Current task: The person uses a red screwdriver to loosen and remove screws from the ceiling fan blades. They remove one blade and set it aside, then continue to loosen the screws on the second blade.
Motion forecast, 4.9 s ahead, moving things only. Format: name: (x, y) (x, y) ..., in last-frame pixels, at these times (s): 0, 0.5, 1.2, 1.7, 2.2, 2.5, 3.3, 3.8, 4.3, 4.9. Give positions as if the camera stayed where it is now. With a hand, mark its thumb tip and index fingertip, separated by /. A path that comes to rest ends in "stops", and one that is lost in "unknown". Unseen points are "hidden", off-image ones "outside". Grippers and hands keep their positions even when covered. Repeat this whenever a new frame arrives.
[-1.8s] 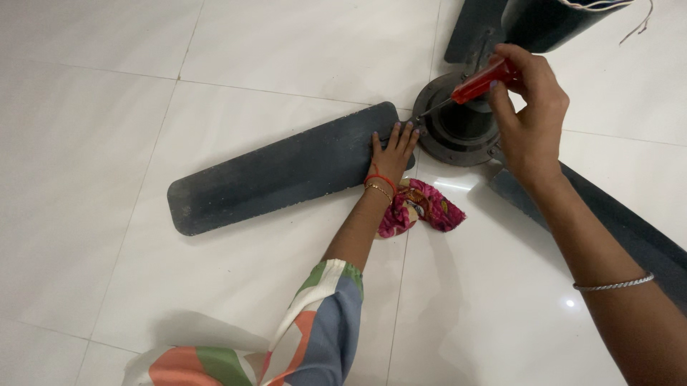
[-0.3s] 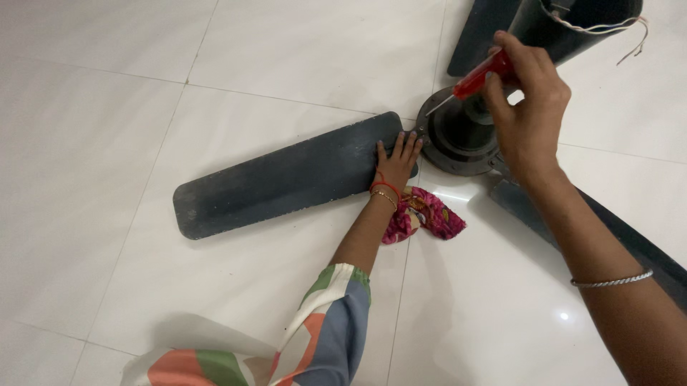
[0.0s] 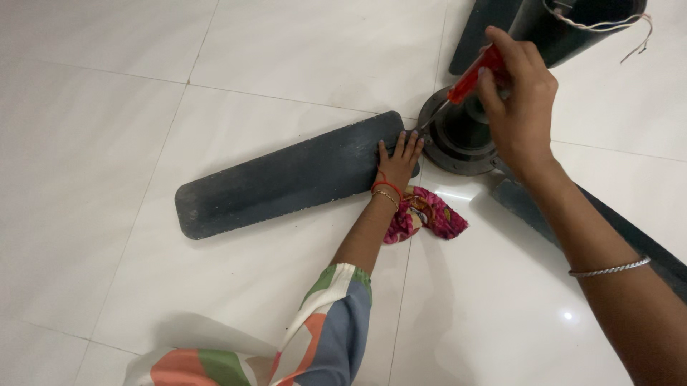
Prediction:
red screwdriver: (464, 87) (462, 83) (456, 77) (463, 75) (450, 77) (453, 75) (456, 76) (449, 71) stops
right hand: (491, 70)/(494, 38) (486, 65)/(490, 33) (473, 52)/(466, 26) (485, 42)/(478, 12) (461, 47)/(458, 16) (469, 44)/(475, 7) (475, 44)/(470, 23) (464, 52)/(460, 13) (455, 49)/(460, 17) (465, 44)/(460, 5)

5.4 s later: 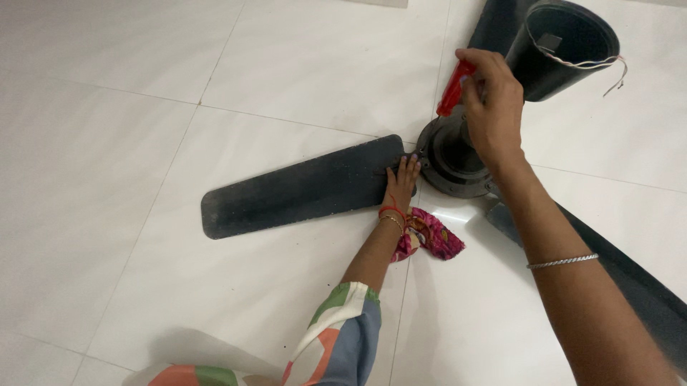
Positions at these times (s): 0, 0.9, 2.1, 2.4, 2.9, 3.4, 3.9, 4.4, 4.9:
right hand: (466, 80)/(459, 58) (466, 89)/(466, 59) (469, 84)/(463, 59) (465, 83)/(459, 61) (461, 83)/(460, 50) (458, 87)/(456, 60) (453, 85)/(459, 66) (452, 88)/(451, 73) (452, 86)/(461, 64)

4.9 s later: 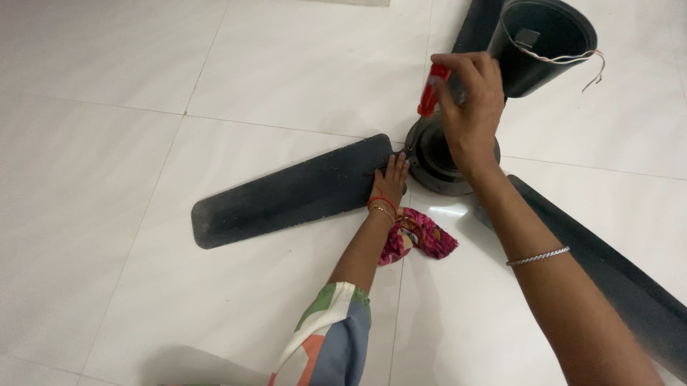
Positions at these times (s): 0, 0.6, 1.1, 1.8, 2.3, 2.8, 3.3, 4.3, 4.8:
red screwdriver: (428, 103) (429, 104) (431, 104) (433, 104) (432, 106) (429, 105) (431, 105) (469, 155) (483, 190)
small screw: hidden hidden hidden hidden hidden hidden hidden (426, 201) (430, 229)
left hand: (399, 183)/(409, 154) (400, 184)/(408, 155) (398, 187)/(407, 157) (398, 188)/(407, 158) (399, 186)/(407, 157) (398, 186)/(407, 158) (399, 185)/(408, 156) (397, 215)/(404, 199) (403, 246)/(404, 235)
right hand: (431, 83)/(438, 61) (435, 86)/(435, 54) (431, 88)/(437, 63) (443, 86)/(436, 52) (436, 90)/(433, 57) (439, 90)/(432, 56) (443, 91)/(440, 53) (495, 135)/(491, 96) (509, 175)/(507, 142)

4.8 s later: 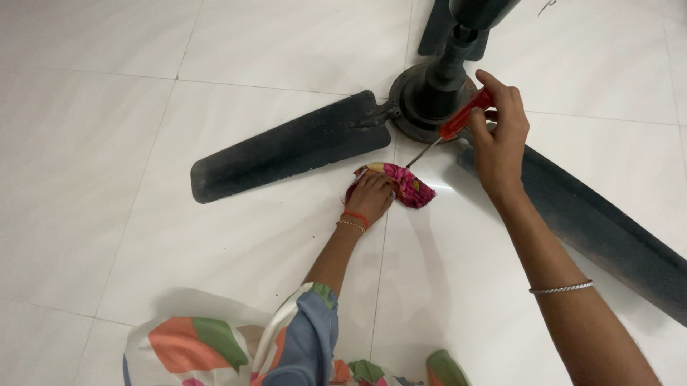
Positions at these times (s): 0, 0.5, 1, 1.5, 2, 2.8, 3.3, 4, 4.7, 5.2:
red screwdriver: (455, 125) (464, 126) (476, 125) hidden hidden hidden (370, 92) (509, 108) (541, 87) (541, 89)
dark fan blade: (292, 148) (292, 148) (292, 148) (297, 142) (301, 131) (299, 124) (289, 126) stops
left hand: (391, 197)/(391, 187) (404, 179)/(400, 173) (395, 173)/(397, 165) (363, 152)/(379, 121) (363, 121)/(373, 97) (360, 106)/(362, 87) (366, 111)/(374, 111) (431, 143)/(433, 129) (429, 163)/(456, 133) (427, 162)/(452, 133)
right hand: (479, 109)/(476, 75) (495, 110)/(495, 75) (512, 109)/(512, 72) (406, 130)/(411, 123) (370, 130)/(378, 124) (372, 119)/(367, 91) (364, 80)/(362, 45) (514, 96)/(515, 94) (536, 92)/(567, 62) (541, 93)/(566, 65)

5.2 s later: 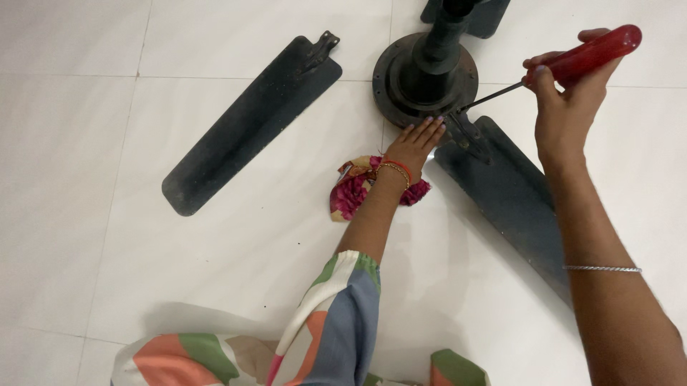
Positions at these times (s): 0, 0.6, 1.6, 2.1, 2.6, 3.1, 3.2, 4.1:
red screwdriver: (547, 73) (549, 71) (543, 66) (520, 48) (526, 51) (516, 49) (516, 48) (503, 57)
left hand: (416, 157)/(444, 124) (417, 162)/(444, 126) (419, 162)/(445, 124) (453, 151)/(434, 145) (452, 142)/(447, 138) (448, 147)/(430, 136) (450, 151)/(430, 127) (450, 163)/(427, 119)
right hand: (547, 78)/(580, 42) (547, 70)/(595, 39) (538, 76)/(590, 37) (505, 52)/(538, 32) (518, 55)/(533, 26) (516, 50)/outside (512, 50)/outside (525, 26)/outside

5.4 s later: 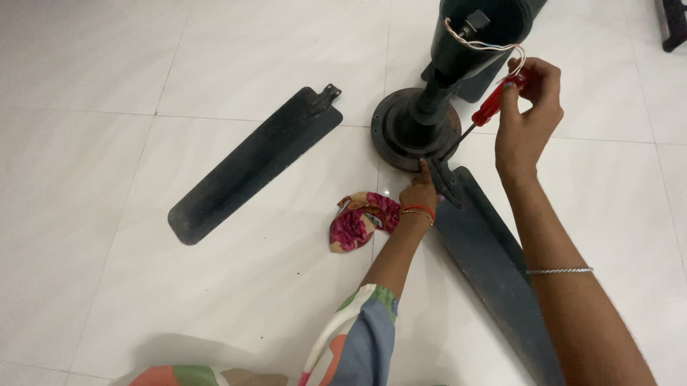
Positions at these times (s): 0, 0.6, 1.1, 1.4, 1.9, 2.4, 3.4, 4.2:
left hand: (443, 197)/(420, 158) (444, 197)/(419, 157) (445, 199)/(420, 158) (445, 198)/(420, 158) (445, 198)/(421, 157) (446, 195)/(422, 156) (447, 197)/(420, 158) (449, 215)/(428, 166)
right hand: (508, 85)/(518, 68) (502, 86)/(512, 67) (480, 89)/(516, 78) (496, 81)/(510, 60) (501, 79)/(510, 51) (505, 85)/(507, 63) (486, 87)/(503, 66) (497, 89)/(509, 64)

